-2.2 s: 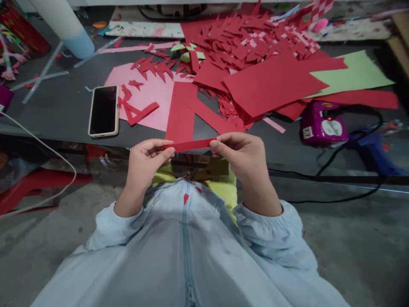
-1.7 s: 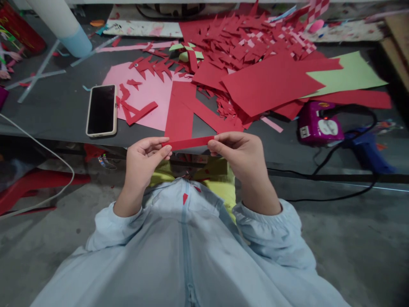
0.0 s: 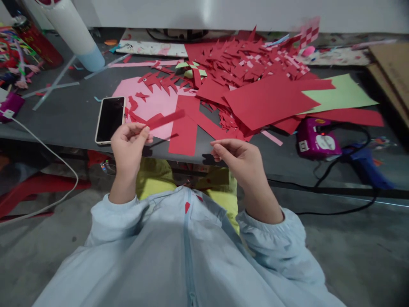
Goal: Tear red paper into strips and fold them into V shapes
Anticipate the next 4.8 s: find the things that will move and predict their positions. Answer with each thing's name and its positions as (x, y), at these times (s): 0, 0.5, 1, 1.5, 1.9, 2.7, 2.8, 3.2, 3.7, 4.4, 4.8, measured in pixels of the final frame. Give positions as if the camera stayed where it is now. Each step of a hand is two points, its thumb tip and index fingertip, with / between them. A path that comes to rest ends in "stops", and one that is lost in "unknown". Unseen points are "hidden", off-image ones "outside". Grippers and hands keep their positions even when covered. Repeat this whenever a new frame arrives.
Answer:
narrow folded red paper strip: (162, 121) (145, 125) (150, 124) stops
long red paper strip: (208, 125) (208, 125) (202, 122) (197, 152) (195, 148) (175, 144) (170, 144) (155, 143) stops
left hand: (150, 128)/(144, 129) (147, 135)/(146, 128) (153, 142)/(157, 138) (180, 159)/(181, 156) (180, 162)/(180, 160) (168, 161)/(169, 159) (165, 159)/(165, 159) (165, 156)/(163, 156) (172, 173)/(170, 158) stops
right hand: (213, 147)/(211, 146) (214, 140)/(218, 133) (220, 133)/(218, 138) (217, 158)/(212, 157) (220, 153)/(215, 152) (185, 153)/(186, 156) (184, 152)/(186, 155) (175, 152)/(179, 156) (177, 150)/(180, 155) (176, 150)/(181, 156) (180, 151)/(186, 156)

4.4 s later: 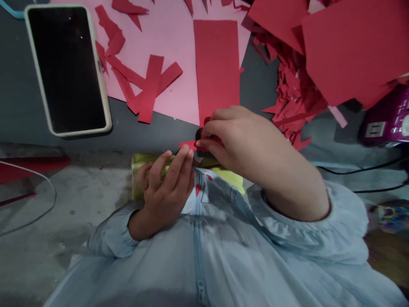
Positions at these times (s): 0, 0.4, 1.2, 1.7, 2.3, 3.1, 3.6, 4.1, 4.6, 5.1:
long red paper strip: (195, 145) (199, 145) (217, 142) (218, 142) (215, 144) (210, 139) (222, 137) stops
left hand: (192, 174)/(192, 154) (193, 173)/(198, 153) (189, 171)/(194, 147) (194, 168)/(211, 148) (188, 175)/(193, 153) (201, 169)/(201, 146) (205, 167)/(202, 143) (202, 168)/(206, 139) (199, 167)/(204, 143) (223, 168)/(225, 140)
right hand: (201, 138)/(206, 144) (207, 139)/(214, 145) (227, 132)/(230, 142) (230, 133)/(231, 145) (230, 134)/(228, 141) (215, 133)/(217, 145) (237, 133)/(244, 142) (238, 129)/(243, 143) (234, 133)/(241, 142) (236, 132)/(241, 141)

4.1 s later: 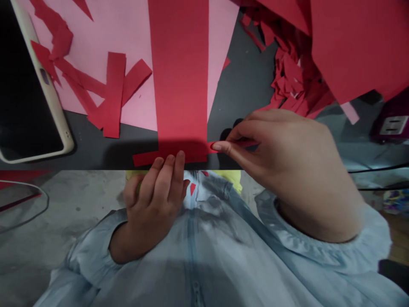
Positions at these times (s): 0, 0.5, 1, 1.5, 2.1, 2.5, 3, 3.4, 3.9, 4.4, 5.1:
left hand: (186, 182)/(185, 155) (183, 180)/(185, 157) (208, 182)/(207, 154) (207, 178)/(215, 154) (207, 178)/(218, 150) (213, 181)/(229, 148) (227, 172)/(240, 145) (224, 168)/(242, 143) (229, 165)/(255, 141) (236, 164)/(266, 136) (230, 175)/(228, 147)
right hand: (222, 139)/(230, 153) (220, 142)/(228, 151) (222, 140)/(229, 150) (241, 142)/(256, 149) (248, 137)/(257, 145) (247, 136)/(257, 147) (269, 135)/(276, 144) (269, 134)/(271, 145) (275, 133)/(281, 147) (305, 148)/(312, 165) (252, 162)/(245, 142)

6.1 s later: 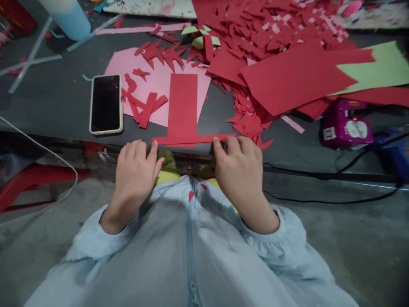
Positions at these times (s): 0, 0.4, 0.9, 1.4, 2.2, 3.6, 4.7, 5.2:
long red paper strip: (194, 139) (195, 138) (194, 138) (202, 137) (211, 150) (212, 161) (213, 182) (208, 177)
left hand: (160, 159)/(156, 144) (161, 157)/(156, 144) (166, 146)/(161, 140) (179, 142)/(178, 142) (188, 155)/(180, 138) (194, 158)/(193, 145) (204, 151)/(197, 149) (207, 156)/(198, 160)
right hand: (218, 153)/(214, 140) (197, 153)/(191, 143) (241, 153)/(230, 143) (233, 144)/(227, 139) (229, 154)/(226, 156) (213, 169)/(209, 145) (202, 167)/(195, 173) (202, 164)/(198, 171)

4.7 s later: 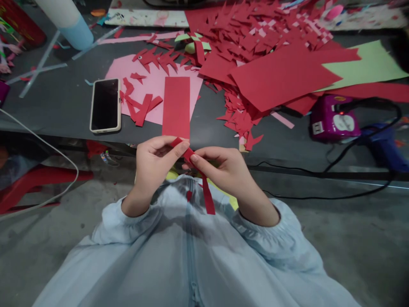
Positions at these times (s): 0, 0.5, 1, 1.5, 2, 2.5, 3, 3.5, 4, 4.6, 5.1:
long red paper strip: (201, 172) (196, 168) (191, 155) (186, 146) (179, 140) (172, 137) (165, 134) (180, 138) (184, 145) (190, 164) (201, 172)
left hand: (191, 143)/(186, 143) (195, 148)/(187, 153) (180, 130)/(173, 134) (193, 142)/(186, 145) (195, 146)/(190, 150) (193, 145)/(188, 147) (190, 145)/(185, 145) (178, 136)/(170, 147) (171, 132)/(169, 145) (195, 155)/(193, 152) (199, 148)/(193, 148)
right hand: (190, 159)/(185, 166) (190, 156)/(188, 164) (192, 162)/(192, 168) (192, 159)/(191, 163) (191, 159)/(191, 164) (194, 159)/(191, 165) (196, 164)/(195, 172) (209, 166)/(211, 179) (212, 173)/(211, 183) (209, 156)/(197, 151) (202, 146)/(202, 145)

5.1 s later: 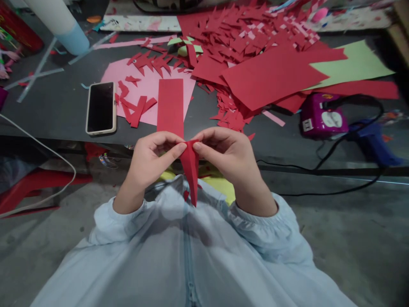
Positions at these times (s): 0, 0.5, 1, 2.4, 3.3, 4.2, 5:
long red paper strip: (192, 171) (189, 168) (189, 170) (192, 179) (190, 169) (183, 172) (191, 165)
left hand: (189, 146)/(184, 147) (190, 145)/(187, 148) (193, 142)/(185, 146) (187, 139)/(180, 140) (189, 142)/(180, 144) (184, 140)/(178, 140) (189, 145)/(181, 149)

